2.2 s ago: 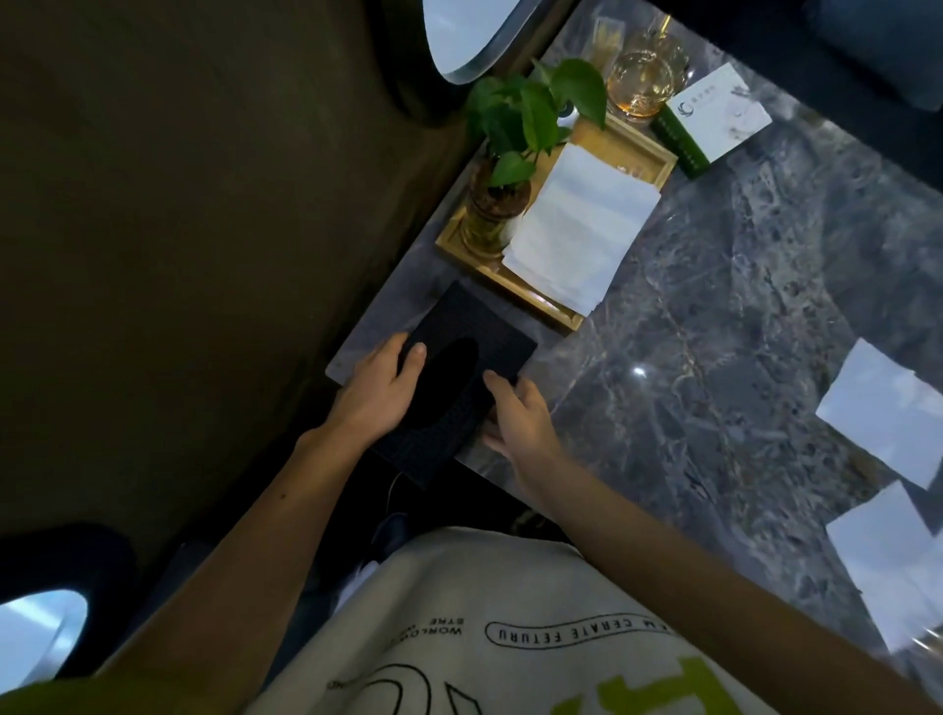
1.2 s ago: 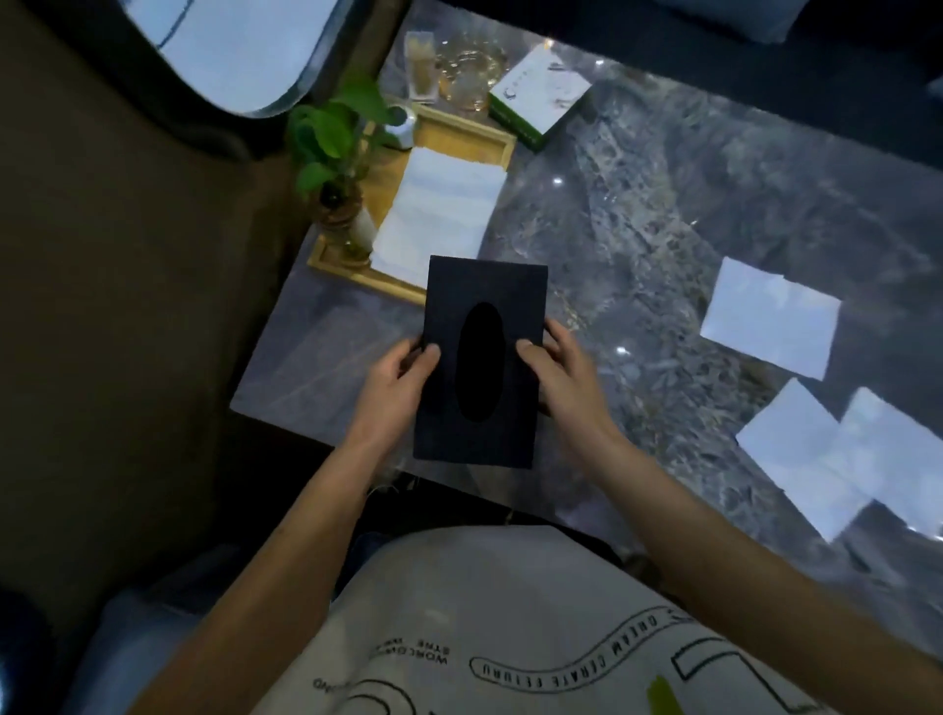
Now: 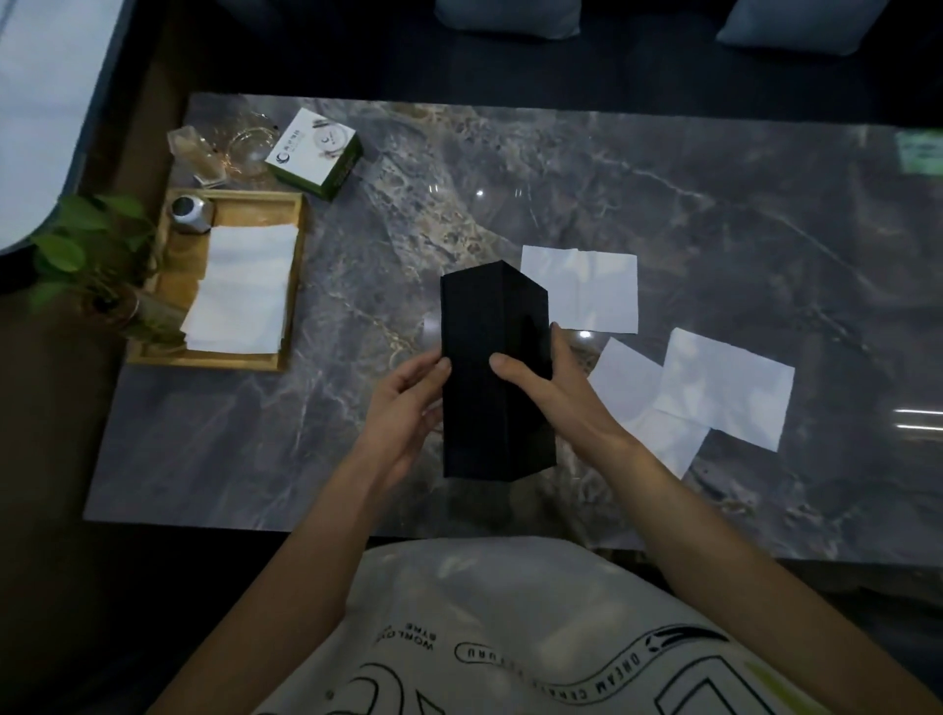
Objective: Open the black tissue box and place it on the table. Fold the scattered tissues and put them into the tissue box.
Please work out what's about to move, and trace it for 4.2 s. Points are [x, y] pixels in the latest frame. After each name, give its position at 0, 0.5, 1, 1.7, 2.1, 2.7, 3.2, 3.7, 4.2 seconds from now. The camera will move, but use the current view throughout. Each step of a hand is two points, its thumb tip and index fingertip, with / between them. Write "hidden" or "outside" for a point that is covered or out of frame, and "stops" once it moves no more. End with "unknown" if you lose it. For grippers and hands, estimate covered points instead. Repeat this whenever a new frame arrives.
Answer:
black tissue box: [497, 372] [465, 375] [474, 371] [478, 403] [498, 402] [471, 404] [469, 404] [473, 406] [474, 418]
left hand: [444, 365]/[455, 354] [416, 351]/[438, 349] [440, 360]/[415, 343] [479, 385]/[461, 366] [460, 381]/[456, 370] [388, 391]/[395, 372] [442, 406]/[396, 359] [459, 361]/[417, 319] [549, 264]/[511, 250]
right hand: [487, 357]/[515, 318] [461, 360]/[462, 349] [463, 354]/[468, 336] [499, 382]/[493, 361] [545, 374]/[544, 353] [565, 397]/[557, 363] [563, 400]/[557, 363] [570, 367]/[574, 338] [591, 259]/[598, 239]

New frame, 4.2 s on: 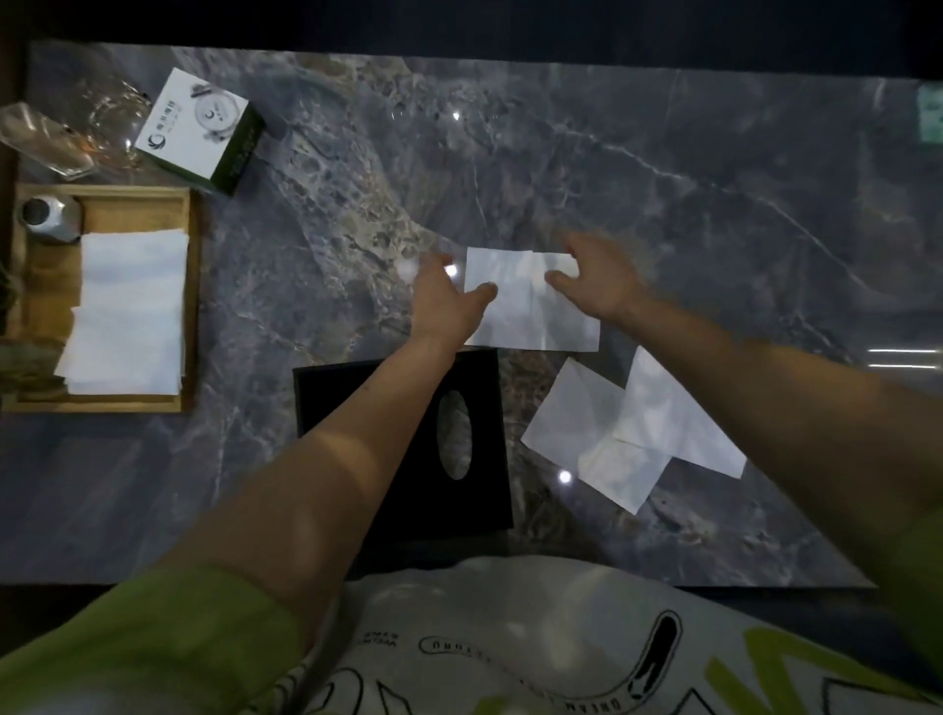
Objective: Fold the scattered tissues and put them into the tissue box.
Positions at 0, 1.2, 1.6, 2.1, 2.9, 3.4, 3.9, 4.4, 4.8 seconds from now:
white tissue: [530, 301] [517, 277] [506, 292] [472, 403] [439, 416] [444, 415] [435, 447] [440, 453] [443, 466]
left hand: [490, 286]/[448, 263] [476, 268]/[472, 273] [442, 310]/[449, 324] [419, 389]/[433, 377] [367, 433]/[373, 444] [362, 430]/[370, 449] [346, 416]/[383, 397] [404, 448]/[405, 434] [413, 467]/[412, 445]
right hand: [545, 271]/[555, 241] [535, 246]/[545, 246] [544, 280]/[550, 288] [527, 357]/[523, 367] [505, 413]/[490, 405] [507, 410]/[476, 400] [509, 404]/[472, 411] [469, 436]/[470, 376] [464, 465]/[466, 435]

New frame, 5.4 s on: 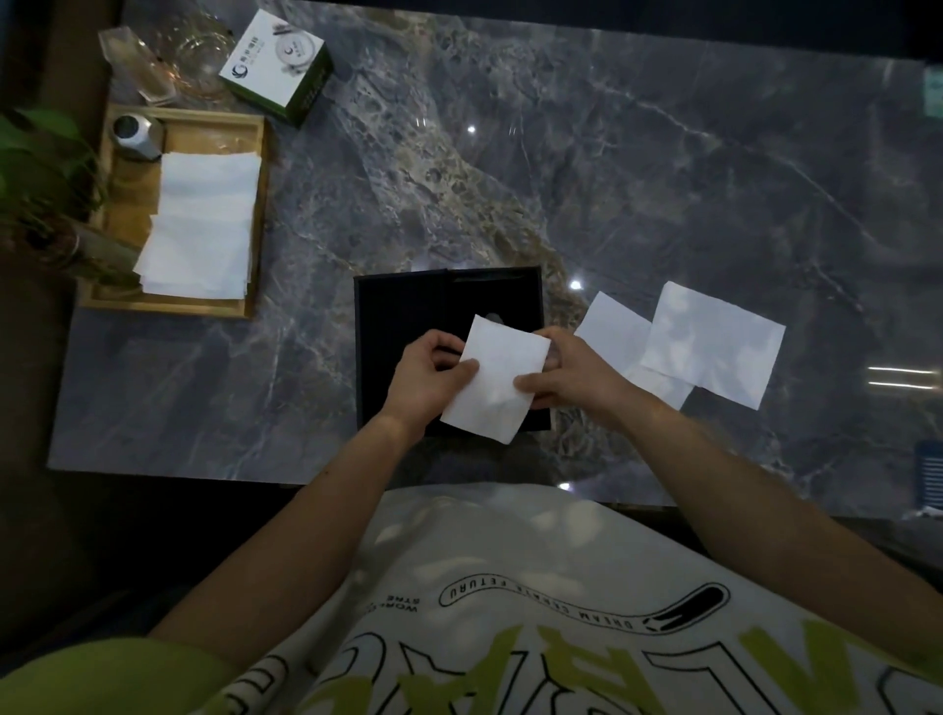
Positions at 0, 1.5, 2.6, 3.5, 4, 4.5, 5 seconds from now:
white tissue: [497, 379] [495, 347] [498, 347] [497, 367] stops
white tissue: [713, 343] [713, 343] [713, 343] [713, 343] [713, 343] [716, 348] [734, 348]
left hand: [474, 360]/[463, 350] [488, 377]/[480, 349] [504, 386]/[509, 336] [704, 380]/[674, 346] [717, 371]/[710, 379] [721, 374]/[694, 383] [719, 368]/[720, 372]
right hand: [516, 382]/[524, 346] [546, 383]/[540, 369] [561, 362]/[567, 320] [746, 349]/[761, 308] [744, 318]/[743, 283] [719, 318]/[713, 296] [725, 315]/[737, 319]

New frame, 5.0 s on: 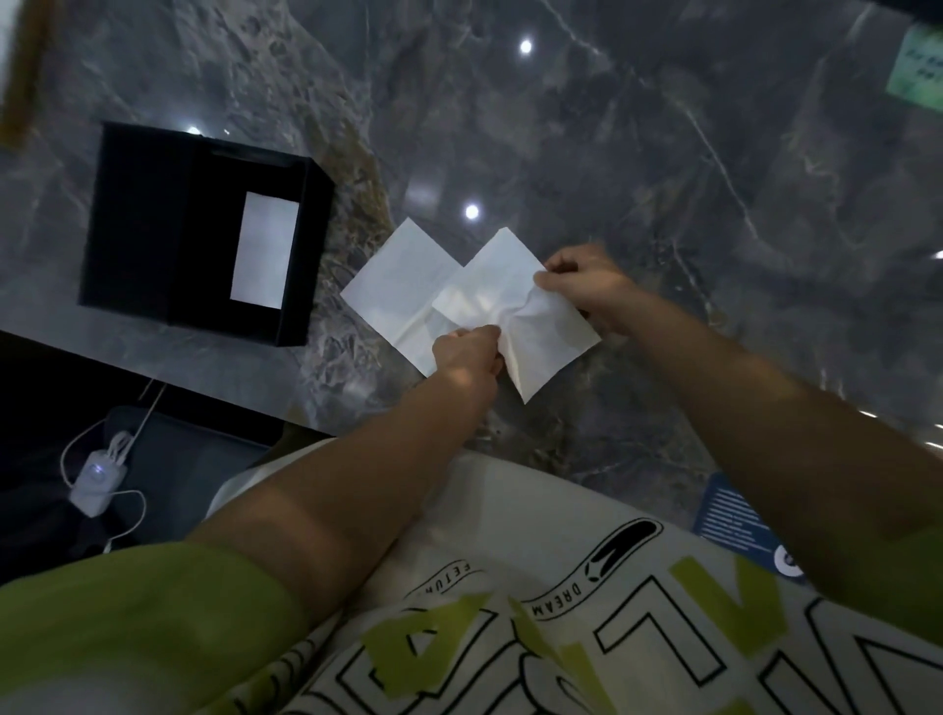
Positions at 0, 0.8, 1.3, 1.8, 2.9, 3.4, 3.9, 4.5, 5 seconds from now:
white tissue: [516, 311] [471, 294] [252, 250] [121, 206] [85, 183] [89, 183] [127, 232] [225, 243] [253, 250]
left hand: [499, 330]/[490, 334] [418, 273]/[419, 266] [196, 227]/[201, 199] [65, 181]/[56, 162] [19, 138]/[9, 130] [57, 162]/[56, 136] [87, 193]/[123, 194] [180, 225]/[192, 215] [208, 238]/[233, 226]
right hand: [535, 275]/[543, 282] [510, 256]/[507, 249] [307, 235]/[297, 203] [173, 187]/[136, 149] [172, 169]/[62, 158] [105, 100]/[78, 79] [123, 216]/[132, 180] [239, 245]/[249, 228] [264, 239]/[279, 214]

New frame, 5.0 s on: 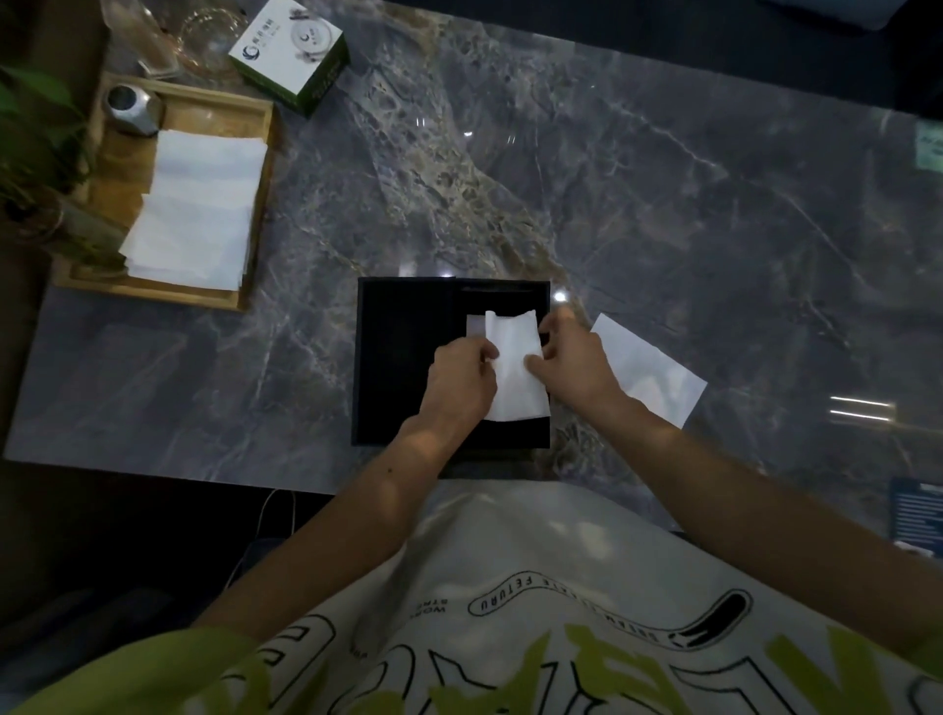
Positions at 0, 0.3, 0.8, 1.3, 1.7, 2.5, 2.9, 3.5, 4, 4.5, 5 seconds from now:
white tissue: [513, 366] [510, 359] [505, 357] [501, 355] [501, 355] [510, 388] stops
white tissue: [648, 372] [648, 372] [648, 372] [648, 372] [648, 372] [648, 372] [630, 383] [629, 398] [653, 380] [590, 345] [487, 342]
left hand: [484, 363]/[491, 349] [486, 379]/[497, 387] [491, 391]/[484, 381] [492, 401]/[491, 375] [489, 394]/[488, 379] [634, 396]/[614, 364] [631, 408]/[597, 406] [615, 409]/[590, 415] [623, 379]/[613, 379] [566, 335]/[563, 330] [447, 331]/[453, 314]
right hand: [530, 355]/[540, 332] [536, 353]/[526, 350] [542, 367]/[532, 359] [546, 389]/[539, 380] [544, 400]/[538, 386] [668, 353]/[672, 319] [658, 358]/[653, 338] [649, 366]/[655, 367] [678, 339]/[682, 344] [647, 345]/[640, 316] [529, 344]/[529, 315]

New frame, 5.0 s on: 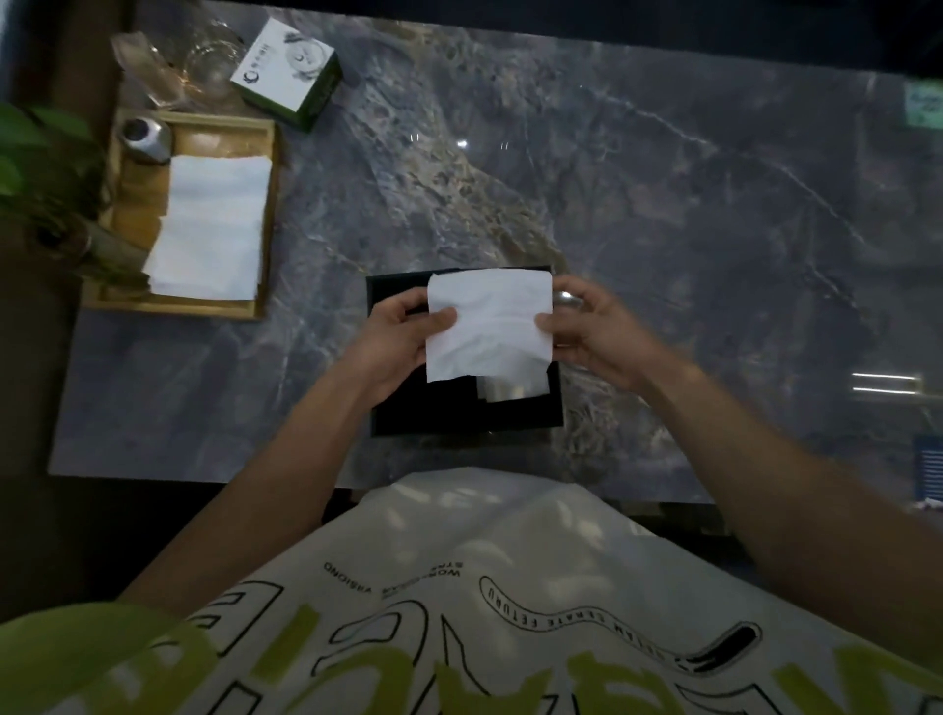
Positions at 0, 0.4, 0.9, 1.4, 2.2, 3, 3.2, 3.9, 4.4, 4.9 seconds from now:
white tissue: [491, 324] [470, 323] [464, 304] [465, 315] [468, 336] [489, 340] [504, 342] stops
left hand: [451, 317]/[455, 300] [424, 326]/[432, 305] [405, 309]/[422, 297] [397, 302]/[426, 294] [452, 319]/[460, 293] [468, 326]/[467, 328] [469, 341]/[472, 342] [481, 357]/[494, 352] [499, 373]/[496, 377] [502, 380]/[498, 351]
right hand: [532, 323]/[528, 294] [518, 317]/[511, 298] [520, 302]/[496, 285] [527, 290]/[503, 297] [495, 307]/[495, 285] [510, 327]/[508, 310] [520, 326]/[520, 310] [536, 343]/[532, 327] [543, 350]/[530, 342] [549, 364]/[538, 341]

